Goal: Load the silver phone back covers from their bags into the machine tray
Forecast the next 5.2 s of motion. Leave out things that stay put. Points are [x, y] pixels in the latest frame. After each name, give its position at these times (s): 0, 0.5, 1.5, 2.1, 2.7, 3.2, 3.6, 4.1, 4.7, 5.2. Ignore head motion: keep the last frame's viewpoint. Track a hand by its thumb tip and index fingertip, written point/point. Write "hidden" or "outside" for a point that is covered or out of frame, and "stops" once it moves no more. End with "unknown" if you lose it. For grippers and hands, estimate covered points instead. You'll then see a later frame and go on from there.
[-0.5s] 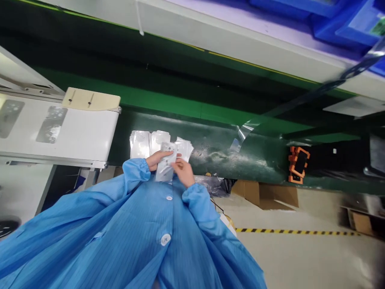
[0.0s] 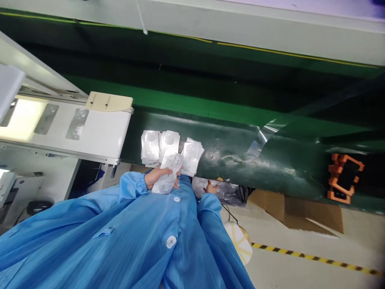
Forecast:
clear plastic bag: [167, 174] [133, 166] [64, 188] [76, 177] [120, 175] [207, 189] hidden hidden hidden hidden
silver phone back cover: hidden [135, 157] [98, 125] [95, 128] stops
silver phone back cover: hidden hidden [99, 172] [114, 164] [148, 148] [150, 143] [150, 143] [150, 143] [150, 143] hidden
clear plastic bag: hidden hidden hidden hidden hidden hidden [192, 157] [171, 154] [151, 164] [98, 177]
stack of bagged silver covers: [191, 157] [191, 157] [191, 157] [191, 157] [191, 157] [191, 157] [191, 157] [194, 158] [184, 149] [184, 149]
left hand: [173, 171]/[181, 168] [138, 171]/[148, 167] [69, 181]/[77, 176] [79, 174]/[91, 169] [125, 170]/[132, 167] [191, 157]/[186, 156] [195, 155]/[192, 153] [174, 148]/[182, 147] [159, 148]/[171, 151] [102, 174]/[116, 168]
right hand: [209, 178]/[206, 180] [139, 142]/[144, 138] [93, 141]/[93, 133] [76, 149]/[84, 147] [134, 143]/[136, 137] [206, 189]/[205, 195] unknown

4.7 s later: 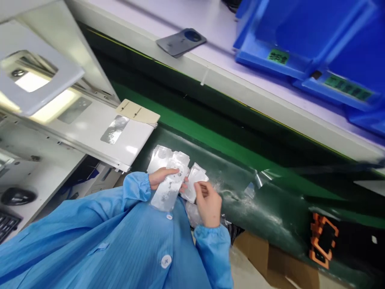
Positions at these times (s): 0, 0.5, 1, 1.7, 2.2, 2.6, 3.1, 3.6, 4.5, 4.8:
clear plastic bag: [170, 185] [120, 186] [72, 187] [69, 184] [98, 182] [105, 182] [102, 185] [94, 178] hidden hidden
silver phone back cover: hidden [121, 177] [131, 134] [125, 134] [118, 130] stops
silver phone back cover: hidden hidden [90, 184] [88, 181] [115, 180] [122, 179] [119, 180] [158, 162] stops
left hand: [182, 172]/[189, 176] [127, 184]/[140, 181] [73, 182]/[92, 172] [71, 179]/[88, 170] [107, 181]/[121, 176] [112, 187]/[125, 180] [106, 187]/[118, 182] [94, 183]/[106, 176] [167, 187]/[168, 187] [193, 186]/[187, 180]
right hand: [194, 182]/[194, 183] [125, 160]/[131, 161] [138, 120]/[142, 120] [121, 142]/[126, 134] [104, 158]/[112, 158] [116, 164]/[123, 162] [109, 160]/[114, 164] [162, 147]/[164, 146] unknown

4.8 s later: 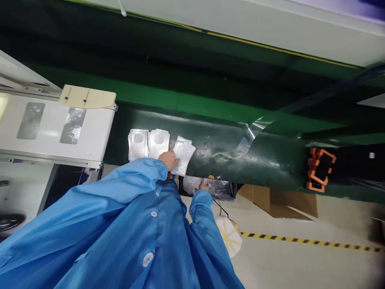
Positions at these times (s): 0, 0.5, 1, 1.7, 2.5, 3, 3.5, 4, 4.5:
clear plastic bag: [182, 156] [182, 157] [170, 163] [170, 170] [170, 189] [98, 186] [39, 198] [37, 191] [60, 183]
silver phone back cover: hidden hidden hidden hidden hidden [111, 156] [69, 130] [67, 129] [30, 129]
silver phone back cover: hidden hidden hidden hidden hidden hidden [38, 196] [37, 189] [72, 158]
left hand: [179, 161]/[173, 156] [182, 158]/[180, 157] [175, 157]/[180, 165] [171, 162]/[179, 170] [172, 192]/[178, 199] [92, 184]/[114, 184] [30, 195]/[57, 187] [26, 189]/[59, 181] [56, 186]/[74, 184]

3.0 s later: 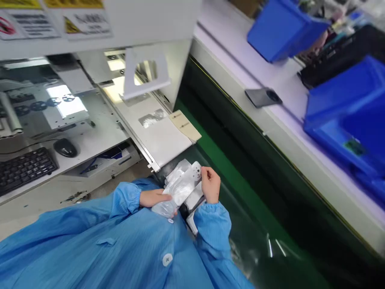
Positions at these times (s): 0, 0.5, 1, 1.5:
clear plastic bag: [171, 200] [121, 165] [126, 161] [148, 173]
silver phone back cover: [185, 182] [166, 137] [166, 136] [160, 127]
silver phone back cover: hidden [122, 164] [127, 160] [164, 161]
left hand: [174, 198]/[177, 207] [124, 161]/[133, 166] [128, 157]/[138, 164] [150, 175]/[153, 180]
right hand: [204, 167]/[201, 170] [172, 134]/[178, 132] [159, 142]/[164, 136] [184, 147]/[184, 150]

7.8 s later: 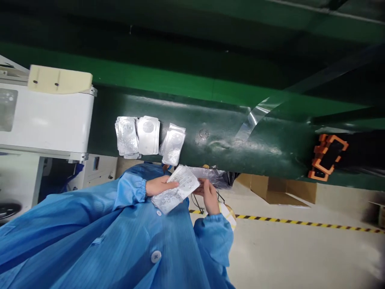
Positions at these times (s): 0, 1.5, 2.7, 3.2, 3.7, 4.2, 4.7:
clear plastic bag: [175, 189] outside outside outside [2, 179] outside outside
silver phone back cover: hidden outside [30, 120] outside stops
silver phone back cover: hidden hidden hidden hidden hidden outside [57, 118]
left hand: [181, 185]/[183, 190] outside/[2, 193] outside/[2, 184] outside/[5, 183] outside/[24, 178] outside/[21, 177] outside
right hand: [200, 178]/[195, 179] outside [34, 133]/[38, 122] outside [11, 136]/[6, 133] outside [53, 93]/[69, 95]

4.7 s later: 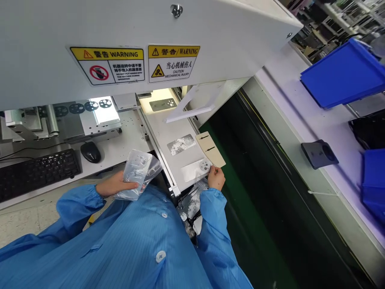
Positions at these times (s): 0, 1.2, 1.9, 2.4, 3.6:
clear plastic bag: [138, 174] [174, 194] [172, 204] [173, 197] [189, 254]
silver phone back cover: [137, 171] [170, 189] [189, 191] [201, 206] [209, 213]
left hand: [141, 186]/[144, 184] [171, 184]/[179, 193] [176, 210]/[179, 219] [174, 206]/[180, 207] [190, 255]/[193, 248]
right hand: [214, 166]/[213, 169] [199, 185]/[205, 190] [213, 183]/[210, 185] [216, 203]/[218, 202] [196, 245]/[195, 235]

